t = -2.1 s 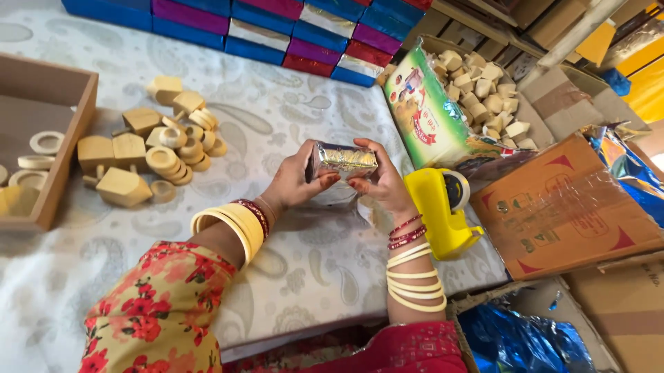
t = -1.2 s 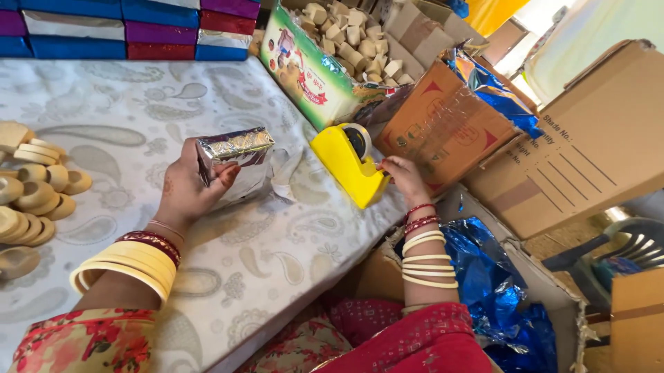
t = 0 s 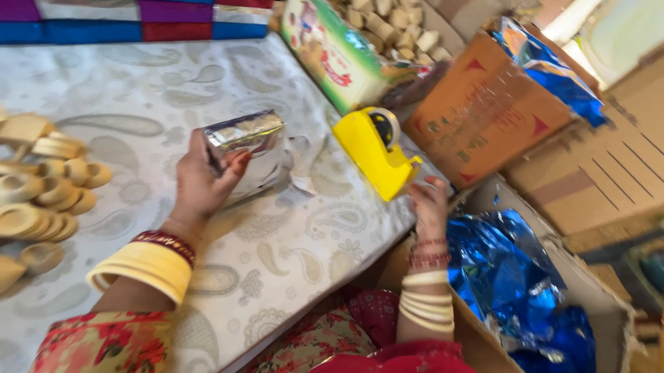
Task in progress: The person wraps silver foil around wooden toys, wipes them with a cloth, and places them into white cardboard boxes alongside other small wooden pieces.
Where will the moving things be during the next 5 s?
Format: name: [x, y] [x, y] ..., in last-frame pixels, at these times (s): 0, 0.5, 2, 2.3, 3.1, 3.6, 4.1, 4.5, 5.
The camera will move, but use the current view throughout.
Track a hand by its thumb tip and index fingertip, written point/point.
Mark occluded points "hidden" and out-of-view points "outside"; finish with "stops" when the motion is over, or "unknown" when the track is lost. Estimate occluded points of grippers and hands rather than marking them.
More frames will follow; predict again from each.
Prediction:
silver foil-wrapped box: [247, 149] [237, 141] [223, 161] [221, 157] [230, 168] [223, 167] [186, 160] [182, 167] outside
left hand: [245, 155]/[223, 142] [236, 149]/[208, 138] [157, 128]/[159, 114] [160, 128]/[164, 118] [200, 147]/[182, 130] [219, 211]/[180, 152] [189, 185]/[137, 149] [144, 180]/[103, 170] outside
right hand: [414, 189]/[427, 179] [261, 149]/[272, 119] [272, 131]/[264, 109] [268, 124]/[250, 115] [271, 136]/[251, 125] [263, 166]/[259, 136] [236, 192]/[221, 148] [236, 177]/[231, 131] [255, 142]/[260, 122]

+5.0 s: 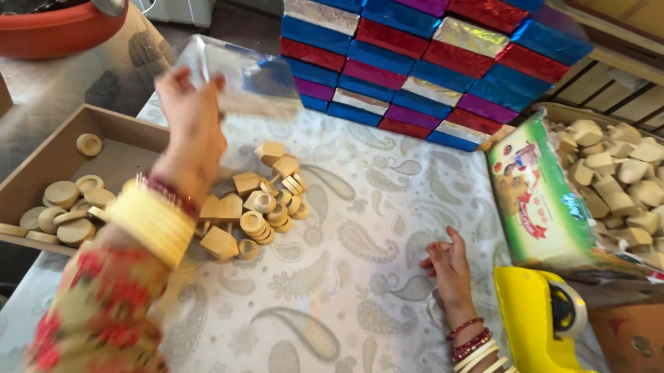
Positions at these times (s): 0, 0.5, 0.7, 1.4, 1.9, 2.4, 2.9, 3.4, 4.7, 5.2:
silver foil-wrapped box: [247, 78] [233, 48] [246, 53] [241, 61] [238, 67] stops
left hand: [218, 85]/[191, 71] [196, 33]/[183, 30] [220, 41]/[196, 24] [180, 55]/[161, 55] [209, 47]/[169, 32] [298, 62]/[257, 38] [394, 298]/[397, 269] [403, 291]/[413, 274] unknown
right hand: [433, 247]/[446, 228] [453, 241]/[465, 229] [446, 244]/[460, 229] [439, 247]/[443, 234] [437, 240]/[445, 225] [434, 242]/[442, 230] [457, 275]/[457, 265] outside outside outside

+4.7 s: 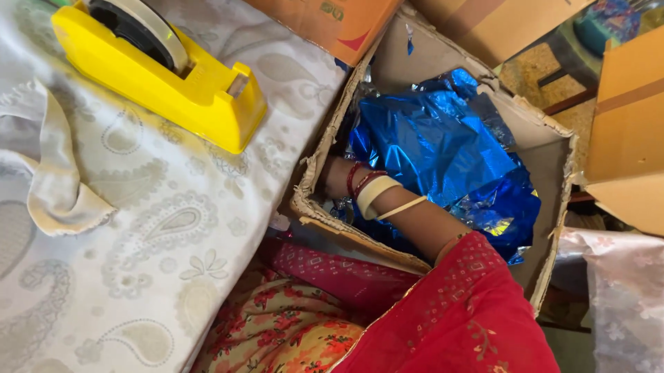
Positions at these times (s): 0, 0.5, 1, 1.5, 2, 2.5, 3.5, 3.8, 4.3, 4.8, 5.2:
white cardboard box base: hidden hidden hidden [124, 178] outside outside outside outside outside outside outside
printed cardboard box lid: hidden hidden hidden [210, 175] outside outside outside stops
small white cloth: [50, 161] [50, 161] [50, 161] [50, 161] [50, 161] [50, 161] outside outside outside outside outside
right hand: [322, 188]/[314, 182] [335, 177]/[334, 152] [321, 190]/[317, 178] [203, 207]/[130, 133] outside outside outside outside outside outside outside

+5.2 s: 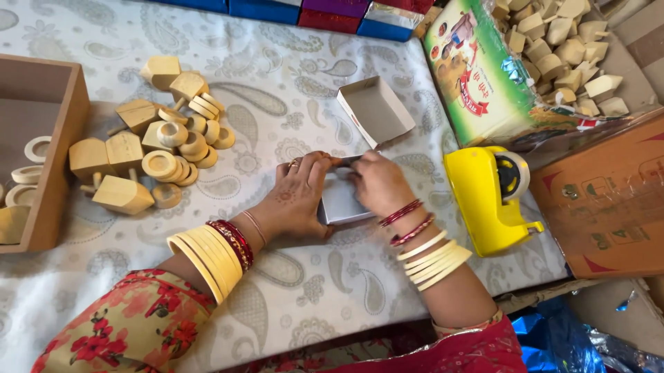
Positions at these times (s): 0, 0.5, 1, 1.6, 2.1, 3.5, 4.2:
white cardboard box base: [347, 191] [347, 194] [352, 196] [352, 194] [354, 196] [336, 165] [325, 170]
small white cloth: [348, 173] [356, 194] [364, 203] [366, 195] [364, 202] [309, 197] [342, 144]
left hand: [331, 230]/[334, 160] [330, 234]/[335, 163] [332, 235]/[340, 162] [333, 234]/[339, 163] [332, 237]/[341, 164] [285, 153]/[307, 155] [306, 165]/[313, 165]
right hand: [354, 183]/[351, 176] [356, 204]/[360, 194] [355, 217]/[355, 207] [357, 213]/[349, 202] [356, 219]/[348, 211] [309, 209]/[302, 180] [347, 156]/[344, 119]

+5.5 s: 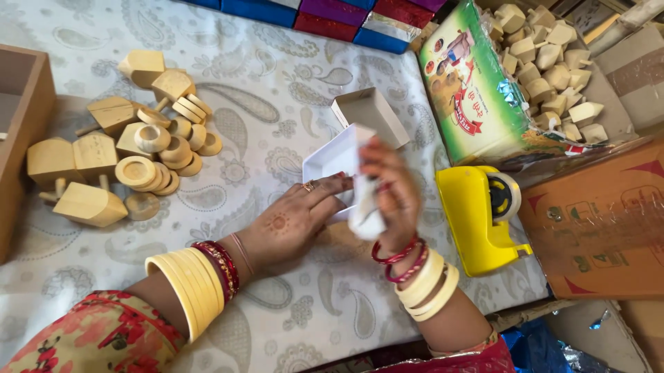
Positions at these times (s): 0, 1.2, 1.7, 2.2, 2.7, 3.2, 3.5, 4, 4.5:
white cardboard box base: [337, 168] [361, 217] [352, 219] [352, 215] [357, 239] [344, 180] [330, 197] [307, 193] [318, 210]
small white cloth: [365, 207] [385, 189] hidden hidden hidden hidden hidden [316, 204] hidden
left hand: [323, 225]/[344, 202] [340, 279]/[368, 238] [339, 267]/[360, 233] [337, 268]/[358, 206] [343, 284]/[369, 242] [342, 223]/[302, 138] [339, 217]/[291, 140] [274, 156]/[322, 169] [304, 178]/[335, 196]
right hand: [382, 189]/[360, 171] [409, 186]/[372, 184] [355, 237]/[339, 210] [409, 156]/[364, 162] [392, 254]/[366, 202] [404, 163]/[376, 149] [377, 191]/[353, 187] [344, 212]/[326, 185] [317, 219]/[318, 217]

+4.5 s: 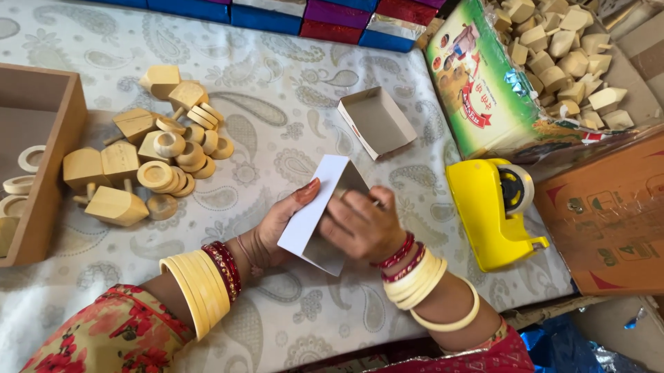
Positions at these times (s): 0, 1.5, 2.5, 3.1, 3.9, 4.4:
white cardboard box base: [326, 212] [311, 193] [288, 143] stops
printed cardboard box lid: [377, 122] [377, 122] [328, 170] [319, 181] [323, 184] [349, 165]
small white cloth: hidden [336, 223] [318, 243] [314, 249] [342, 254] [429, 166]
left hand: [309, 182]/[341, 198] [302, 197]/[308, 137] [292, 192]/[328, 189] [285, 198]/[315, 197] [282, 165]/[324, 162] [309, 186]/[313, 160]
right hand: [323, 221]/[324, 219] [323, 220]/[318, 204] [317, 262]/[319, 230] [314, 234]/[313, 230] [330, 259]/[330, 247] [434, 149]/[431, 149]

